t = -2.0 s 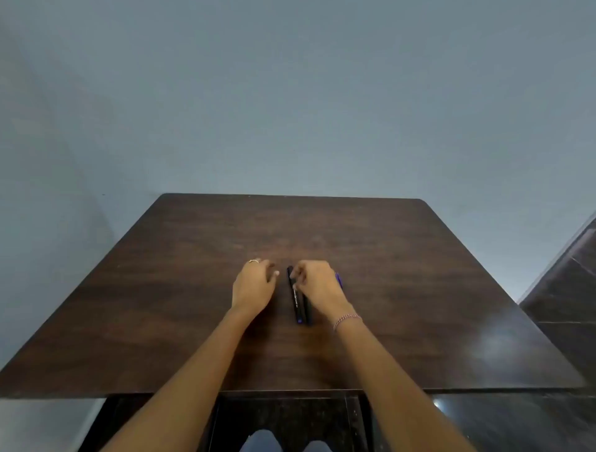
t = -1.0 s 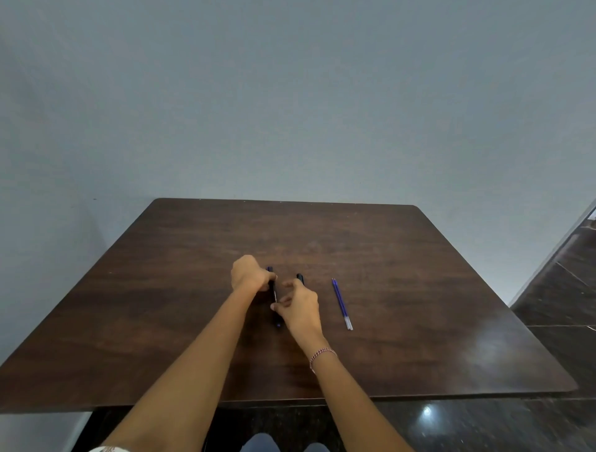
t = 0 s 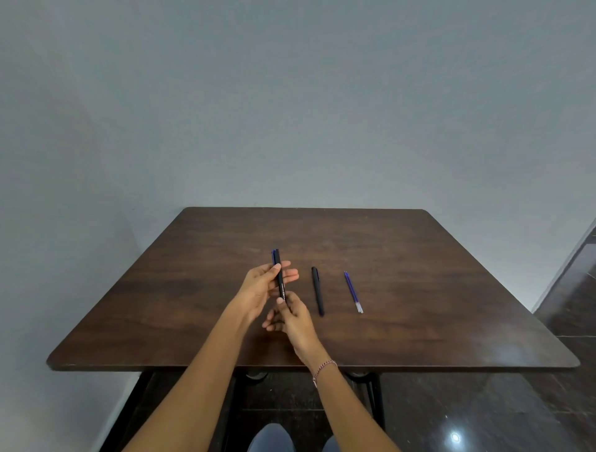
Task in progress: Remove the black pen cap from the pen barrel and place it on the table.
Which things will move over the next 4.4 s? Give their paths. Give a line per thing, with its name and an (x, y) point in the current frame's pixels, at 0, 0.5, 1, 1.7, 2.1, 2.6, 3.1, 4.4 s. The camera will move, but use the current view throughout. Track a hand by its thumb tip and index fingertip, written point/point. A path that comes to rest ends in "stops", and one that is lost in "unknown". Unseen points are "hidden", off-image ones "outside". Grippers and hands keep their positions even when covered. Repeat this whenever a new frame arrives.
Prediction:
black pen barrel: (283, 294) (288, 311) (287, 311) (288, 305) (288, 304) (282, 307) (275, 318) (275, 322)
black pen cap: (277, 259) (284, 268) (286, 261) (272, 275) (269, 278) (268, 273) stops
blue and black pen tip cap: hidden hidden hidden (291, 268) (296, 266) (284, 271) (277, 278) (271, 279)
left hand: (276, 266)/(289, 263) (284, 272)/(295, 275) (286, 265)/(295, 270) (271, 279)/(264, 281) (266, 271)/(254, 274) (270, 276)/(283, 274) (275, 284)/(283, 273) (268, 275)/(275, 272)
right hand: (278, 299)/(270, 297) (286, 293)/(270, 297) (285, 295)/(272, 299) (286, 288)/(272, 288) (290, 286)/(276, 285) (280, 292)/(269, 291) (275, 302)/(265, 300) (266, 308)/(266, 303)

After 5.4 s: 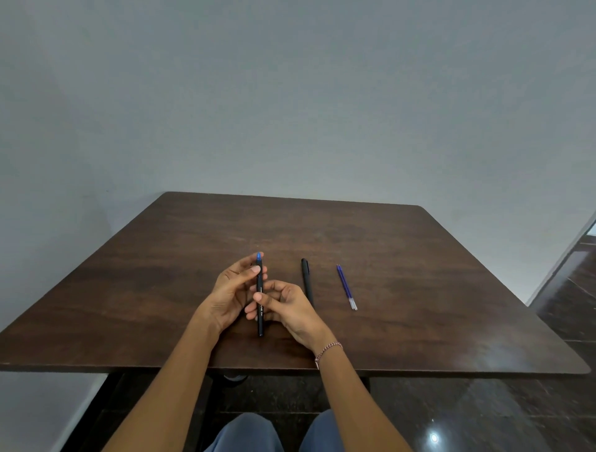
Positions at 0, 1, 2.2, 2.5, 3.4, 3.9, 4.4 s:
blue and black pen tip cap: (260, 266) (259, 265) (251, 267) (255, 266) (246, 264) (229, 257) (236, 267)
dark used ink cartridge: hidden hidden hidden hidden hidden (244, 279) (255, 267)
left hand: (259, 270)/(263, 255) (257, 271)/(262, 252) (249, 266)/(255, 250) (247, 268)/(259, 258) (244, 262)/(247, 260) (222, 255)/(226, 251) (232, 261)/(227, 258)
right hand: (254, 296)/(250, 291) (254, 297)/(252, 290) (250, 302)/(249, 294) (251, 299)/(250, 292) (249, 301)/(249, 282) (245, 309)/(245, 288) (250, 297)/(254, 277)

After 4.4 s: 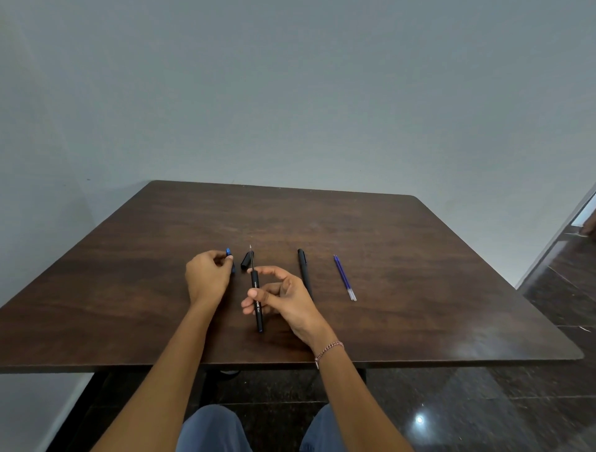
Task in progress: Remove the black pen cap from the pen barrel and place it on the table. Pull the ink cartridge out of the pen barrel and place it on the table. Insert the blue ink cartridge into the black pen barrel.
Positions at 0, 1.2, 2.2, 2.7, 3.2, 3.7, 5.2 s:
black pen barrel: (257, 303) (261, 297) (259, 303) (260, 304) (264, 296) (264, 297) (285, 270)
dark used ink cartridge: (252, 259) (259, 255) (232, 256) (216, 257) (201, 256) (188, 274) (193, 275)
left hand: (226, 253)/(221, 250) (249, 255)/(254, 249) (227, 248)/(227, 241) (202, 242)/(197, 237) (184, 238)/(180, 235) (196, 248)/(190, 247) (280, 284)/(281, 264)
right hand: (248, 291)/(251, 270) (255, 285)/(259, 280) (248, 294)/(251, 288) (249, 293)/(251, 282) (255, 284)/(262, 265) (255, 285)/(261, 266) (282, 270)/(288, 255)

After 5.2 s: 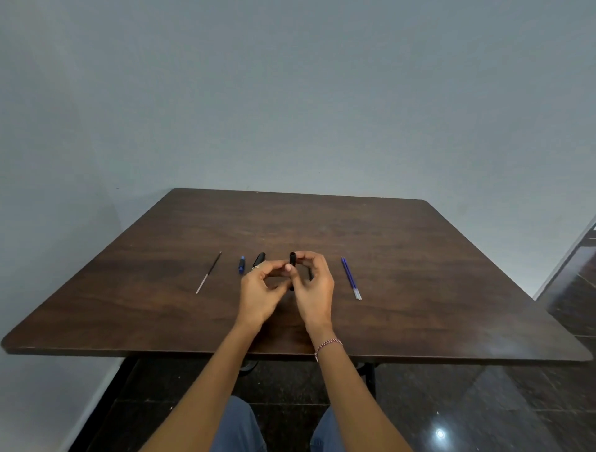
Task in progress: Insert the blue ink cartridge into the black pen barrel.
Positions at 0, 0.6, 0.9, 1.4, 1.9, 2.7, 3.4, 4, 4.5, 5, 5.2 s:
black pen barrel: (292, 268) (282, 270) (284, 269) (285, 270) (284, 270) (285, 269) (281, 273) (284, 274) (287, 274) stops
blue ink cartridge: (352, 278) (352, 278) (352, 278) (354, 279) (361, 279) (379, 272) (346, 250) (335, 253) (321, 258) (310, 258) (304, 249)
right hand: (290, 269)/(295, 255) (357, 263)/(360, 263) (351, 272)/(357, 271) (355, 277)/(356, 273) (354, 272)/(363, 271) (372, 260)/(375, 260) (347, 253)/(356, 248) (334, 254)/(340, 249) (316, 262)/(338, 239) (322, 256)/(321, 238) (323, 258)/(332, 230)

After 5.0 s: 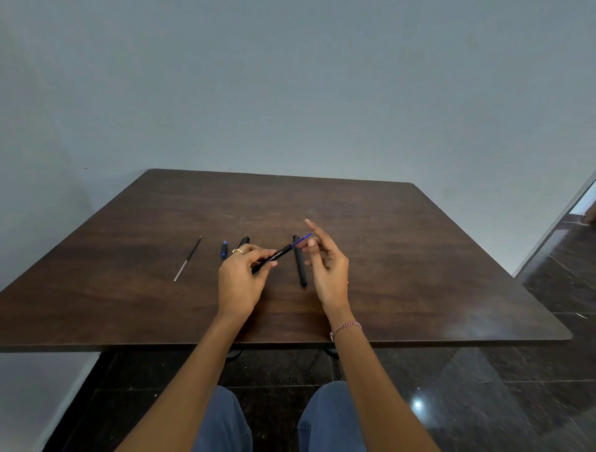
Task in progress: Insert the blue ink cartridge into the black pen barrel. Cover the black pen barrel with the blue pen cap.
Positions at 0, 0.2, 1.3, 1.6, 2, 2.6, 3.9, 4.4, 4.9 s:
black pen barrel: (272, 258) (273, 255) (214, 243) (210, 241) (211, 241) (228, 245) (269, 255) stops
blue and black pen tip cap: (224, 250) (224, 250) (224, 250) (245, 243) (272, 235) (315, 222) (313, 225) (305, 231) (298, 236)
blue ink cartridge: (297, 242) (291, 233) (215, 215) (210, 213) (211, 214) (235, 219) (292, 241) (290, 241) hidden
left hand: (275, 263)/(275, 249) (275, 263)/(273, 248) (222, 251)/(212, 239) (218, 249)/(208, 238) (218, 249)/(208, 238) (232, 255)/(226, 244) (270, 260)/(270, 248) stops
right hand: (309, 240)/(309, 221) (310, 242)/(320, 213) (246, 240)/(237, 234) (223, 241)/(224, 239) (227, 244)/(226, 245) (312, 228)/(323, 216) (313, 227)/(323, 216) (304, 233)/(315, 223) (296, 237)/(305, 228)

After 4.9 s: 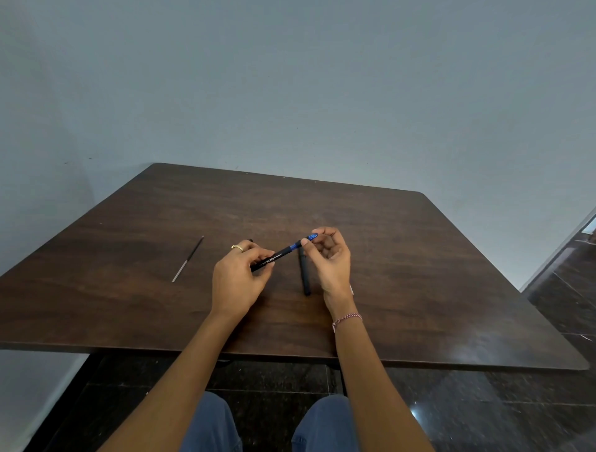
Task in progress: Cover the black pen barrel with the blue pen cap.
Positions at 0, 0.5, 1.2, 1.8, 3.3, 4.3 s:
right hand: (301, 242)/(311, 234) (297, 243)/(305, 230) (304, 241)/(308, 222) (301, 243)/(310, 237) (301, 245)/(304, 231) (302, 245)/(307, 222)

